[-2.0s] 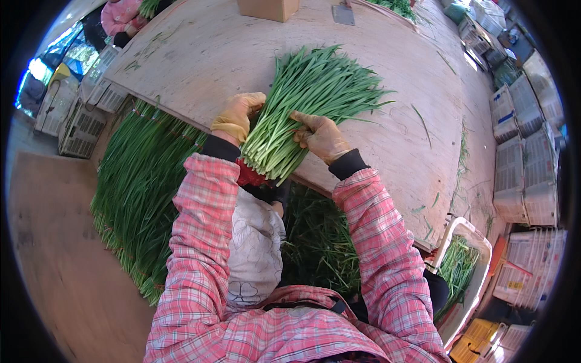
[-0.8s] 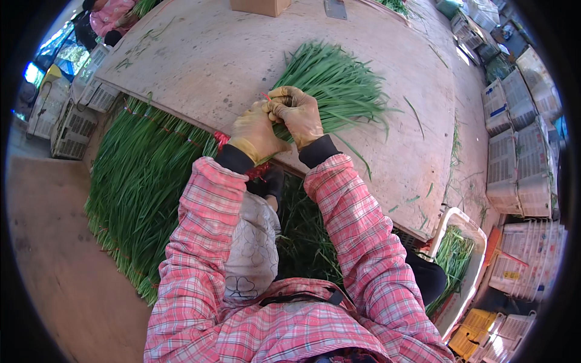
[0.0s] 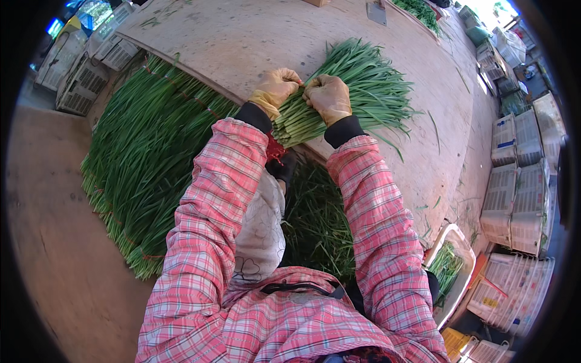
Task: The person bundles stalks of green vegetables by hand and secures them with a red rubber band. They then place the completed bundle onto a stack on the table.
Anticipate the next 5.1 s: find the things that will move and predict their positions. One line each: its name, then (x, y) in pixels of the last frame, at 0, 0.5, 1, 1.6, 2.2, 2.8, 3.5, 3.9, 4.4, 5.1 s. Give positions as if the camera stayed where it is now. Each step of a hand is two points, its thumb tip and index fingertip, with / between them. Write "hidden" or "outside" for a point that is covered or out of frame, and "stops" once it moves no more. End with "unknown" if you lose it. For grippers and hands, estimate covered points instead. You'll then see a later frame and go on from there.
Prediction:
red tie band: (300, 85) (301, 85) (306, 86) hidden hidden (280, 78) stops
left hand: (295, 86)/(298, 84) (298, 85)/(301, 79) (303, 85)/(306, 80) (304, 85)/(307, 83) (239, 71)/(243, 73) (285, 81)/(274, 75) (283, 86)/(277, 87) (289, 88)/(277, 88) (284, 84)/(277, 85) (282, 81)/(279, 84)
right hand: (309, 90)/(309, 90) (312, 89)/(308, 92) (312, 91)/(308, 91) (309, 90)/(307, 81) (309, 95)/(305, 92) (314, 101)/(308, 94) stops

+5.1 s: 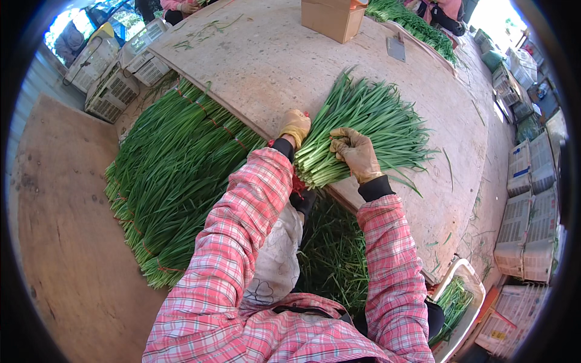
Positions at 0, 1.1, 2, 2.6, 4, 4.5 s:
bunch of green chives: (358, 130) (354, 127) (358, 128) (374, 138) (371, 139) (376, 145)
red tie band: (307, 115) hidden (307, 118) (341, 137) (338, 143) (350, 161)
left hand: (307, 118)/(304, 121) (315, 116)/(309, 119) (313, 120)/(310, 121) (337, 141)/(337, 137) (333, 138)/(334, 134) (351, 179)/(331, 129)
right hand: (335, 142)/(332, 135) (338, 143)/(336, 135) (341, 146)/(340, 136) (350, 150)/(353, 141) (345, 139)/(343, 140) (366, 175)/(362, 172)

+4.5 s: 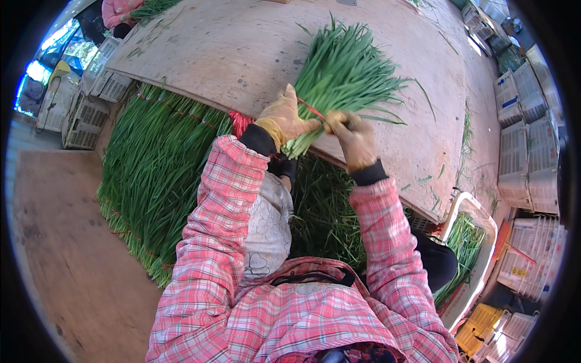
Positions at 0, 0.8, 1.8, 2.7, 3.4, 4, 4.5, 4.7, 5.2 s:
bunch of green chives: (334, 86) (344, 95) (351, 112) (390, 71) (443, 101) (408, 140) (406, 141) (400, 134) (399, 128)
red tie band: (311, 109) (319, 120) (345, 140) hidden (371, 163) (358, 144) (365, 154) (369, 152) hidden
left hand: (318, 128)/(286, 83) (321, 128)/(300, 82) (339, 126)/(318, 125) (385, 152)/(384, 121) (406, 155)/(407, 110) (361, 165)/(350, 109) (359, 172)/(360, 110) (359, 158)/(359, 112) (350, 143)/(349, 104)
right hand: (331, 119)/(326, 117) (352, 133)/(348, 135) (362, 136)/(356, 139) (405, 136)/(408, 122) (395, 144)/(400, 132) (372, 170)/(370, 174) (387, 148)/(382, 148) (388, 145)/(384, 146) (371, 150)/(368, 153)

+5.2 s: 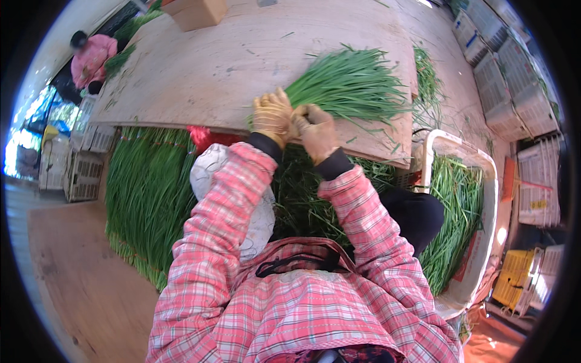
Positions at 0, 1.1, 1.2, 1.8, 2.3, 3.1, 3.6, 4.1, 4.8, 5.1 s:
bunch of green chives: (331, 91) (337, 90) (334, 92) (331, 93) (329, 97) (327, 121) (284, 170) (231, 202) (280, 219) (290, 213)
red tie band: hidden hidden hidden hidden hidden hidden (197, 157) (212, 186) (286, 228) (287, 232)
left hand: (292, 121)/(275, 87) (289, 116)/(276, 88) (284, 115)/(273, 91) (294, 128)/(283, 88) (303, 128)/(286, 89) (290, 119)/(300, 88) (195, 176)/(229, 150) (223, 200)/(212, 174) (300, 237)/(275, 188) (307, 239)/(282, 192)
right hand: (295, 116)/(294, 119) (294, 114)/(289, 117) (290, 116)/(286, 120) (315, 121)/(309, 129) (304, 140)/(302, 137) (344, 140)/(329, 125) (303, 161)/(292, 149) (362, 168)/(358, 158) (290, 221)/(288, 210) (359, 168)/(365, 150)

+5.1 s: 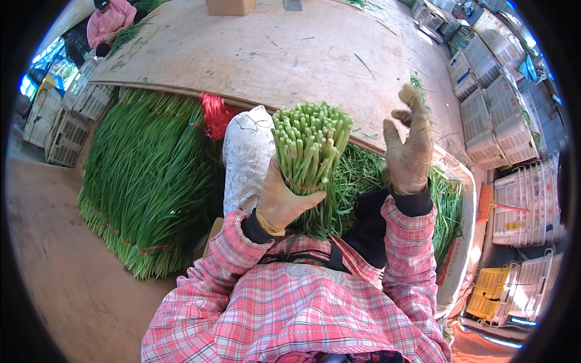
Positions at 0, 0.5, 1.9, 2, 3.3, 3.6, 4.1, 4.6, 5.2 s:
bunch of green chives: (310, 168) (305, 166) (231, 146) (224, 144) (223, 164) (234, 171) (225, 174) (222, 179) (231, 178)
red tie band: (304, 187) (299, 180) hidden hidden hidden (149, 162) (146, 161) (145, 164) (146, 168)
left hand: (325, 194)/(304, 148) (322, 186)/(297, 146) (150, 158)/(168, 141) (148, 159)/(166, 142) (150, 168)/(164, 151) (152, 174)/(159, 155) (148, 177)/(155, 156) stops
right hand: (382, 125)/(391, 107) (314, 154)/(326, 139) (337, 173)/(341, 153) (318, 168)/(324, 146) (320, 166)/(326, 141) (286, 225)/(273, 207) (323, 185)/(327, 162) (330, 180)/(334, 175) (268, 236)/(259, 218)

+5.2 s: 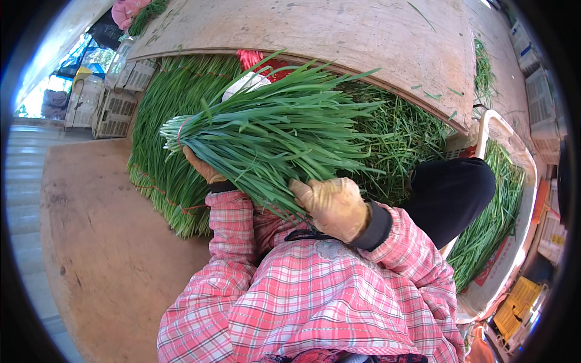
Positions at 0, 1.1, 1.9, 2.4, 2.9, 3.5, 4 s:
bunch of green chives: (268, 138) hidden (254, 141) (258, 134) (265, 138) (262, 142) (258, 145)
red tie band: (180, 132) hidden (182, 123) (221, 112) (219, 116) (210, 122) (206, 125)
right hand: (305, 204)/(295, 184) (401, 151)/(400, 141) (381, 158)/(386, 137) (312, 135)/(302, 125) (369, 128)/(363, 119) (408, 140)/(409, 135) (335, 188)/(347, 179)

